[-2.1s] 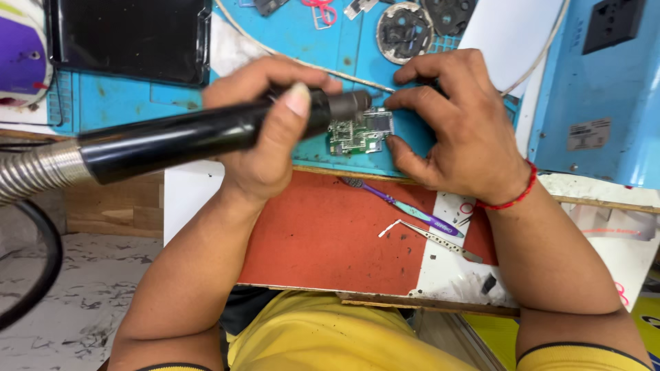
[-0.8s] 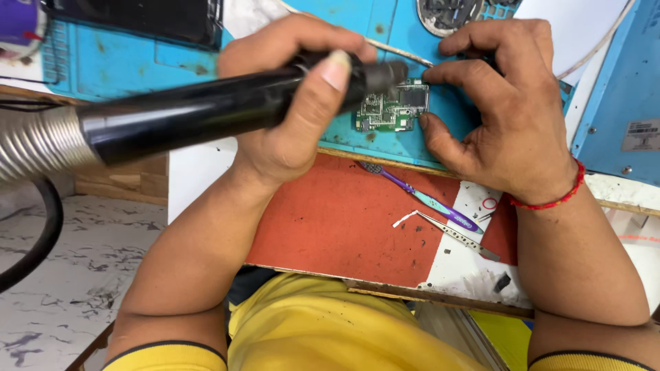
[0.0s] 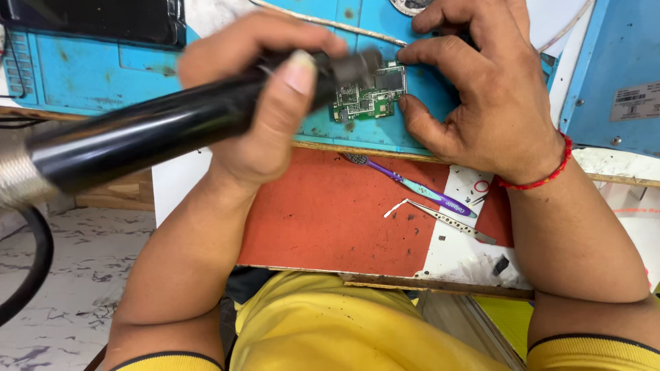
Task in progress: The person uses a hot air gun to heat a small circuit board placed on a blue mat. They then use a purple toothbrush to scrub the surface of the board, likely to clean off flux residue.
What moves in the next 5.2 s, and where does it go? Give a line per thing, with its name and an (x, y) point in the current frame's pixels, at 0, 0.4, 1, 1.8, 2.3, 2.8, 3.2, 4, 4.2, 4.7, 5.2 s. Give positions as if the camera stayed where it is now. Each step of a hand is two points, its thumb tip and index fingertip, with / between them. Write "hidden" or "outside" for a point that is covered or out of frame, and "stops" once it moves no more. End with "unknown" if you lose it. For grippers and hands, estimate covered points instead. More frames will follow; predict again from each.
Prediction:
black hot air gun with hose: (196, 118) (192, 104) (180, 74) (212, 93) (202, 105) (207, 95) (215, 113) (228, 99) (212, 91) (216, 102) (198, 103)
left hand: (305, 71)/(322, 58) (300, 63)/(322, 50) (300, 54)/(326, 55) (330, 78)/(350, 66) (315, 71)/(338, 61) (317, 61)/(335, 50) (326, 76)/(343, 61) (341, 87)/(355, 68) (325, 61)/(343, 53) (321, 66)/(338, 46) (302, 65)/(324, 51)

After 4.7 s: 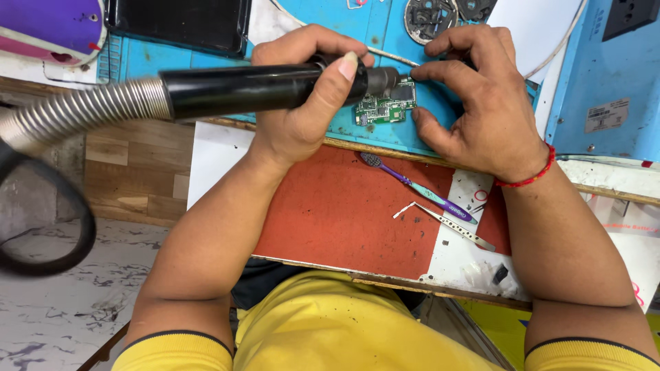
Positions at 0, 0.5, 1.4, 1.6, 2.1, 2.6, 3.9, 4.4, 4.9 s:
black hot air gun with hose: (268, 88) (258, 84) (270, 77) (262, 72) (259, 78) (259, 68) hidden hidden (284, 67)
left hand: (349, 64)/(360, 55) (338, 60)/(351, 56) (356, 61)/(364, 66) (345, 49)/(360, 55) (346, 53)/(359, 56) (344, 56)/(357, 59) unknown
right hand: (420, 110)/(421, 76) (424, 103)/(423, 73) (423, 104)/(423, 76) (423, 105)/(423, 75) (424, 99)/(423, 72) (425, 100)/(424, 71) (449, 148)/(452, 117) (448, 149)/(450, 118) (414, 104)/(415, 68)

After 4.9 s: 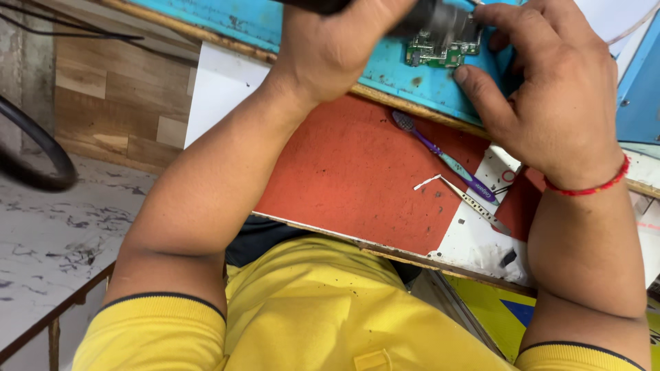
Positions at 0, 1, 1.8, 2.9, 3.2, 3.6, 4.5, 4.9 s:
black hot air gun with hose: (335, 4) outside outside outside outside outside outside outside
left hand: outside outside (445, 7)/(455, 12) outside outside outside outside/(428, 3) outside/(424, 3)
right hand: (470, 78)/(485, 33) (495, 56)/(506, 19) (494, 66)/(499, 30) (491, 61)/(493, 27) stops

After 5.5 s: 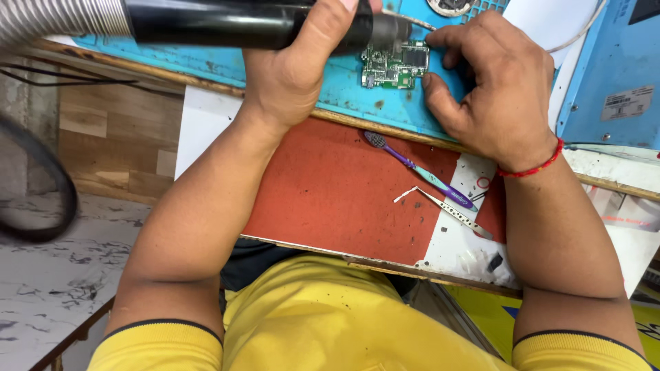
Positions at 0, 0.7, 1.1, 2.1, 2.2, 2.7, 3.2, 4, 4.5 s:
black hot air gun with hose: (258, 23) (270, 26) (270, 28) (280, 37) (270, 24) (275, 34) (272, 37) (264, 26) (273, 32)
left hand: outside/(368, 19) (365, 1)/(381, 8) (369, 13)/(380, 21) (378, 22)/(382, 33) (353, 0)/(368, 7) (372, 16)/(385, 23) (370, 16)/(379, 30) (364, 18)/(378, 25) (370, 17)/(382, 26)

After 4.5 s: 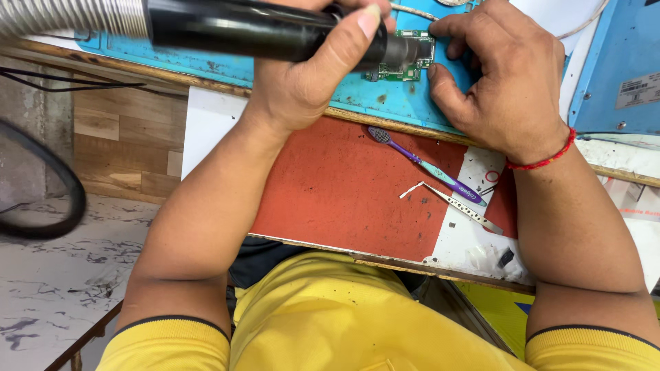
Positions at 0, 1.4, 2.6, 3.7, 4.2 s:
black hot air gun with hose: (268, 31) (266, 27) (279, 39) (264, 33) (261, 34)
left hand: (364, 12)/(378, 20) (351, 5)/(363, 10) (375, 32)/(384, 32) (358, 13)/(376, 22) (364, 24)/(380, 25)

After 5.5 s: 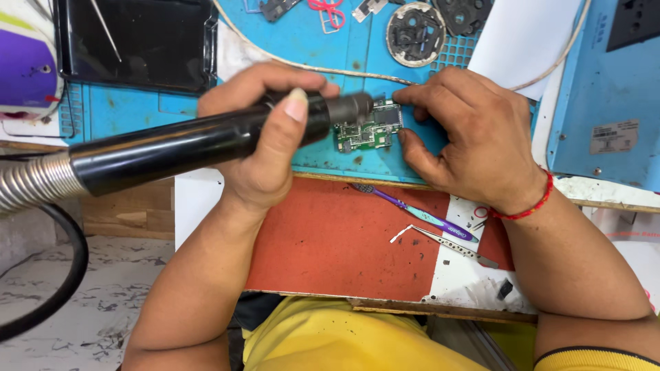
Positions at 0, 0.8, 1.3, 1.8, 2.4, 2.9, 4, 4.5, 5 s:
black hot air gun with hose: (211, 139) (212, 132) (214, 133) (224, 127) (208, 141) (219, 155) (217, 153) (182, 128) (204, 129)
left hand: (304, 103)/(321, 89) (309, 109)/(324, 104) (306, 108)/(324, 99) (304, 107)/(328, 101) (282, 111)/(309, 97) (301, 133)/(321, 121) (309, 146)/(329, 129) (260, 108)/(299, 101) (294, 117)/(315, 104)
right hand: (406, 130)/(401, 100) (404, 130)/(398, 106) (405, 125)/(398, 104) (397, 145)/(392, 118) (405, 149)/(409, 122) (402, 159)/(403, 129) (400, 156)/(403, 126) (398, 152)/(400, 125) (392, 149)/(393, 122)

